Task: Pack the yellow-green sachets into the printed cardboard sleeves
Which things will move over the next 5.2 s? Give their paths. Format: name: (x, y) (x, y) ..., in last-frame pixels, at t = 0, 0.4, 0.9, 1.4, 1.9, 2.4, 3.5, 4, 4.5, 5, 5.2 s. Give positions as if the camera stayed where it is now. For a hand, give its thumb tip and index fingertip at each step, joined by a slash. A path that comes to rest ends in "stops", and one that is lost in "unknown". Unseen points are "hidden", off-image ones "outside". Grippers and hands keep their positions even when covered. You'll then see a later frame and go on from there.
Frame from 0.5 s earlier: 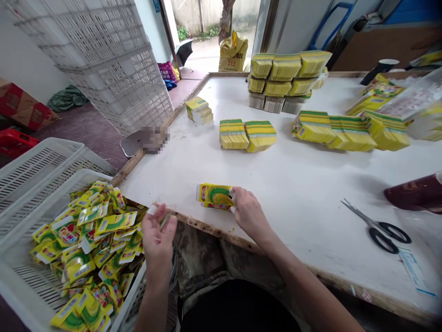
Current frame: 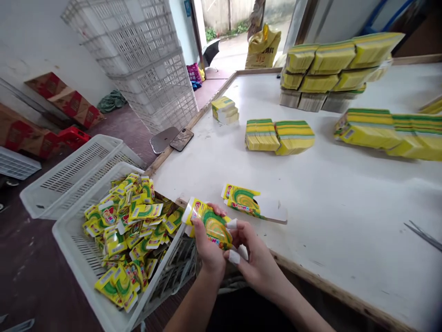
yellow-green printed cardboard sleeve: (211, 225) (218, 221) (245, 212) (301, 188) (270, 195) (228, 222) (252, 230) (254, 233) (253, 237) (246, 236) (251, 241)
left hand: (192, 218)/(214, 209) (197, 219)/(228, 203) (234, 227)/(239, 197) (242, 191)/(229, 183) (256, 215)/(215, 185) (206, 214)/(235, 215) (261, 244)/(240, 211) (259, 248)/(252, 219) (253, 239)/(241, 212) (253, 253)/(244, 214) (254, 257)/(249, 215)
right hand: (227, 253)/(226, 230) (226, 247)/(229, 230) (269, 226)/(272, 216) (303, 215)/(311, 206) (281, 219)/(285, 213) (239, 250)/(243, 241) (264, 225)/(248, 219) (251, 248)/(251, 207) (259, 236)/(243, 218) (266, 250)/(245, 246) (264, 258)/(249, 252)

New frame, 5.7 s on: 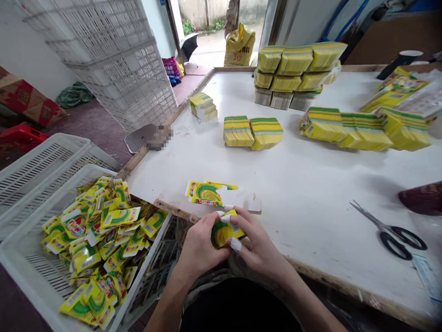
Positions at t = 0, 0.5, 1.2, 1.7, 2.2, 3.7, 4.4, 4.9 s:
yellow-green printed cardboard sleeve: (225, 230) (65, 201) hidden hidden hidden hidden hidden hidden
yellow-green printed cardboard sleeve: (209, 194) (210, 194) (211, 192) (212, 195) (204, 207) (193, 220) (209, 225) (225, 232)
left hand: (228, 245)/(225, 218) (107, 199)/(129, 194) (195, 197)/(193, 196) (195, 200)/(192, 196) (200, 206)/(205, 197) (181, 213)/(197, 215) (222, 249)/(207, 205) (230, 243)/(221, 215)
right hand: (232, 241)/(223, 220) (231, 205)/(224, 196) (230, 208)/(219, 196) (229, 204)/(227, 204) (220, 211)/(221, 213) (208, 235)/(207, 236) (228, 230)/(218, 235) (222, 222)/(215, 212)

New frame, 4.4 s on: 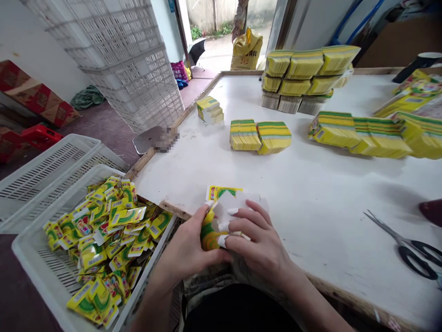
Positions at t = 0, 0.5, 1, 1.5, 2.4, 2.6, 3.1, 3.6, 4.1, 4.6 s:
yellow-green printed cardboard sleeve: (215, 231) (231, 237) (226, 238) (221, 232) (223, 236) (224, 229) hidden hidden hidden hidden
yellow-green printed cardboard sleeve: (227, 194) (227, 194) (227, 194) (227, 194) (227, 194) (227, 194) (228, 199) (229, 199) (208, 220) (211, 229)
left hand: (228, 256)/(213, 209) (236, 249)/(227, 220) (232, 245)/(222, 215) (224, 245)/(217, 221) (225, 251)/(219, 223) (228, 243)/(220, 219) (146, 214)/(152, 210) (193, 210)/(194, 205) (198, 219)/(204, 204) (205, 231)/(210, 216)
right hand: (234, 236)/(224, 241) (228, 228)/(220, 217) (228, 237)/(216, 212) (235, 239)/(222, 234) (233, 247)/(227, 242) (230, 240)/(229, 214) (244, 209)/(238, 205) (245, 208)/(241, 201) (224, 232)/(233, 232) (220, 242)/(227, 231)

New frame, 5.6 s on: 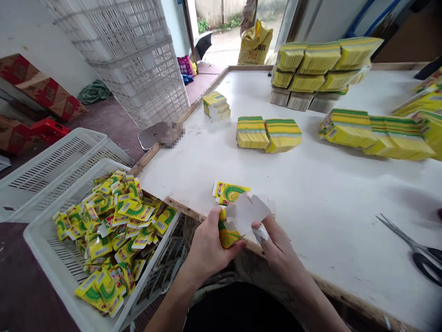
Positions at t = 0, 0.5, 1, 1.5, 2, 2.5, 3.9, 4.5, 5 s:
yellow-green printed cardboard sleeve: (233, 226) (234, 228) (237, 229) (239, 233) (237, 234) (233, 238) (229, 229) stops
left hand: (241, 241)/(225, 210) (243, 243)/(226, 206) (245, 242)/(229, 208) (248, 244)/(236, 214) (246, 246)/(230, 211) (240, 245)/(227, 213) (231, 243)/(228, 217) stops
right hand: (252, 220)/(243, 206) (250, 218)/(238, 212) (246, 216)/(242, 207) (238, 217)/(234, 216) (238, 234)/(228, 210) (235, 237)/(219, 214) (233, 234)/(229, 234) (232, 238)/(224, 228) (231, 241)/(224, 228)

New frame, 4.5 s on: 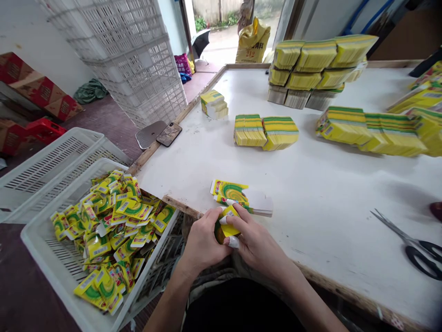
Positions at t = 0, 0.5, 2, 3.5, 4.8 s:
left hand: (228, 240)/(227, 212) (228, 240)/(227, 213) (231, 240)/(229, 214) (230, 245)/(222, 211) (214, 219)/(204, 208)
right hand: (230, 235)/(222, 225) (229, 238)/(222, 225) (230, 233)/(228, 231) (239, 234)/(227, 235) (239, 231)/(230, 226)

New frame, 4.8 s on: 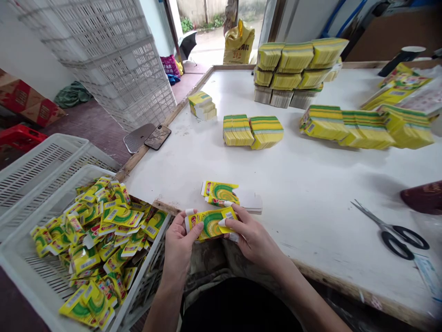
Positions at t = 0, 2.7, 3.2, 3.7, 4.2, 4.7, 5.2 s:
yellow-green printed cardboard sleeve: (224, 194) (207, 213) (208, 221) (225, 226) (217, 222) (216, 225) (217, 231)
left hand: (204, 221)/(195, 211) (199, 214)/(207, 208) (222, 240)/(212, 211) (227, 241)/(219, 216) (218, 233)/(210, 209) (220, 237)/(214, 214) (220, 244)/(215, 220)
right hand: (230, 231)/(221, 227) (215, 225)/(217, 217) (226, 227)/(214, 221) (216, 220)/(210, 206) (223, 225)/(211, 204) (233, 232)/(218, 225) (235, 236)/(218, 235)

